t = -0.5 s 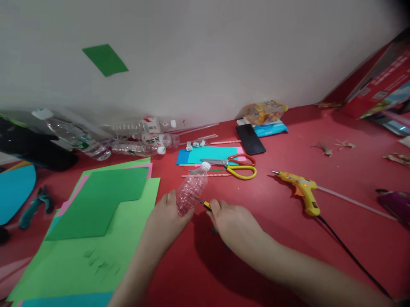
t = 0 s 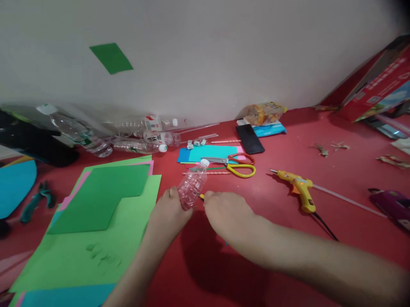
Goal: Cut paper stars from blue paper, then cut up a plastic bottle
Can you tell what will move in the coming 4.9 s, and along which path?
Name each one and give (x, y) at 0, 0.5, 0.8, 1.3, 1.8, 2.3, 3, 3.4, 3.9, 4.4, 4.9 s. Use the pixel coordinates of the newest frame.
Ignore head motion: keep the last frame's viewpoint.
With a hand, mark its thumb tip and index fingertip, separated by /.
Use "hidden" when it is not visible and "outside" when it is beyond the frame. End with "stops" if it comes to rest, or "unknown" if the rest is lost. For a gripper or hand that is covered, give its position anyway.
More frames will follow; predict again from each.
right hand: (218, 211)/(210, 213) (207, 200)/(210, 202) (208, 197)/(211, 195) (211, 199)/(213, 198) (217, 202)/(213, 199) (224, 204)/(212, 201) (215, 202)/(212, 200) (218, 203)/(211, 205) (215, 203)/(208, 202) (209, 203)/(206, 201) (215, 201)/(210, 203)

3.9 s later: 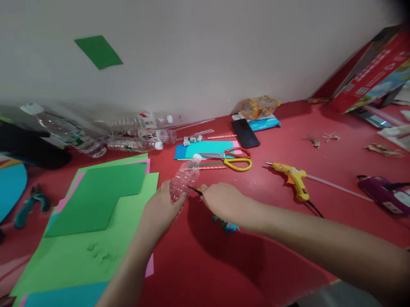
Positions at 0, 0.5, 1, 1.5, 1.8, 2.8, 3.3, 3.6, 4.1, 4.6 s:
clear plastic bottle with white cap: (184, 179) (186, 179) (185, 182) (185, 180) (187, 181) (185, 179) (184, 180) (183, 180) (179, 187) (181, 183)
left hand: (184, 192)/(176, 186) (186, 196)/(176, 183) (188, 195)/(175, 188) (182, 197)/(172, 185) (184, 199)/(177, 193) (183, 201)/(178, 190) unknown
right hand: (213, 197)/(207, 196) (207, 197)/(204, 196) (213, 195)/(208, 197) (207, 196)/(201, 196) (212, 198)/(204, 199) (209, 199)/(202, 200) (208, 195)/(204, 197) (211, 199)/(207, 196) (206, 195)/(209, 192) (204, 195)/(207, 193)

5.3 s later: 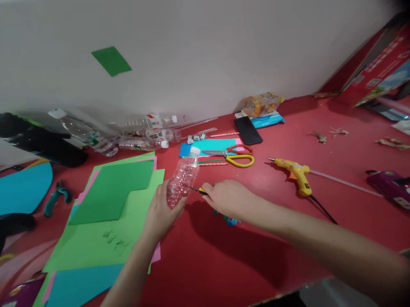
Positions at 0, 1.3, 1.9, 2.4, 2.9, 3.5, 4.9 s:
clear plastic bottle with white cap: (183, 178) (189, 177) (188, 176) (186, 172) (176, 172) (185, 179) (214, 175)
clear ribbed bottle bottom half: hidden hidden hidden hidden hidden (163, 206) (171, 220)
yellow utility knife: (202, 191) (202, 189) (200, 184) (195, 185) (212, 172) (225, 182) (225, 182)
left hand: (183, 196)/(173, 180) (185, 188)/(178, 179) (188, 192)/(182, 181) (183, 190)/(175, 179) (165, 182)/(163, 176) (162, 183)/(175, 178) (161, 202)/(172, 193)
right hand: (207, 194)/(208, 193) (206, 193)/(207, 193) (209, 187)/(206, 191) (198, 194)/(199, 189) (212, 176)/(215, 178) (201, 182)/(188, 154) (219, 176)/(211, 159)

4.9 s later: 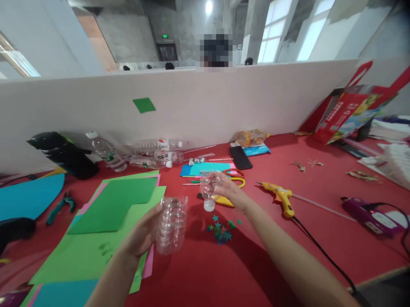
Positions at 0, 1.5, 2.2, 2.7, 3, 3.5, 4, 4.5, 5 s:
clear plastic bottle with white cap: (209, 188) (182, 173) (183, 173) (200, 180) (198, 176) (169, 172) (182, 206) (185, 212) (183, 215)
clear ribbed bottle bottom half: (171, 225) (170, 166) hidden hidden hidden hidden hidden hidden hidden
scissors with red and yellow handles: (234, 178) (223, 178) (233, 156) (230, 148) (231, 150) (215, 171) (225, 191) (226, 215) (227, 217)
left hand: (166, 208)/(175, 202) (187, 183)/(183, 165) (181, 171)/(190, 169) (203, 189)/(198, 167) (202, 183)/(195, 164) (178, 177)/(168, 162) (188, 211)/(183, 193) (188, 224)/(177, 203) (189, 226)/(180, 202)
right hand: (213, 188)/(208, 176) (225, 177)/(226, 172) (222, 163)/(226, 165) (217, 160)/(222, 164) (222, 159)/(227, 167) (207, 174)/(216, 178) (214, 194)/(222, 196) (221, 216)/(230, 215) (224, 221)/(232, 215)

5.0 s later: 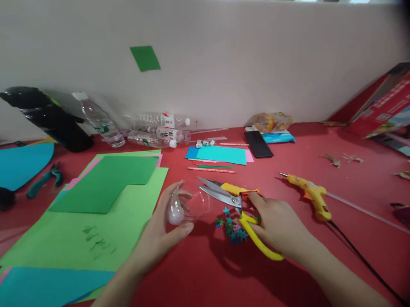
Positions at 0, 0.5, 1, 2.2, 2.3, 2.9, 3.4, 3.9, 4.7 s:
scissors with red and yellow handles: (242, 211) (241, 208) (243, 216) (243, 221) (244, 221) (245, 222) (250, 221) (246, 223) (246, 223)
left hand: (195, 220)/(184, 186) (187, 221)/(188, 194) (189, 228)/(193, 199) (186, 229)/(180, 188) (190, 229)/(181, 189) (188, 234)/(185, 194) (172, 219)/(179, 187) (177, 215)/(181, 189) (176, 218)/(186, 192)
right hand: (238, 216)/(249, 209) (237, 211)/(246, 205) (238, 221)/(251, 218) (233, 229)/(252, 233) (233, 230)/(251, 232) (233, 229)/(251, 236) (237, 230)/(254, 236) (233, 232)/(251, 237) (234, 232)/(250, 237)

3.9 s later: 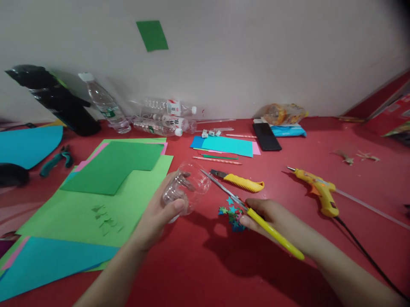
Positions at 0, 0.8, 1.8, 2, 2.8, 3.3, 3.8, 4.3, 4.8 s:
clear plastic bottle with white cap: (186, 189) (187, 195) (188, 187) (189, 191) (186, 188) (190, 193) (186, 193) (192, 174) (189, 185)
scissors with red and yellow handles: (249, 211) (249, 212) (250, 210) (245, 212) (249, 210) (248, 211) (250, 211) (255, 202) (250, 209)
left hand: (181, 199)/(186, 175) (181, 201)/(191, 179) (179, 190)/(186, 175) (184, 194)/(188, 176) (185, 208)/(184, 178) (191, 206)/(191, 184) (180, 205)/(188, 182) (194, 180)/(189, 163) (195, 196)/(188, 171)
right hand: (236, 220)/(254, 225) (237, 219)/(252, 226) (235, 217)/(253, 227) (233, 217)/(249, 226) (235, 215)/(254, 225) (235, 218)/(251, 224) (237, 217)/(257, 223) (242, 208)/(259, 216) (238, 216)/(257, 222)

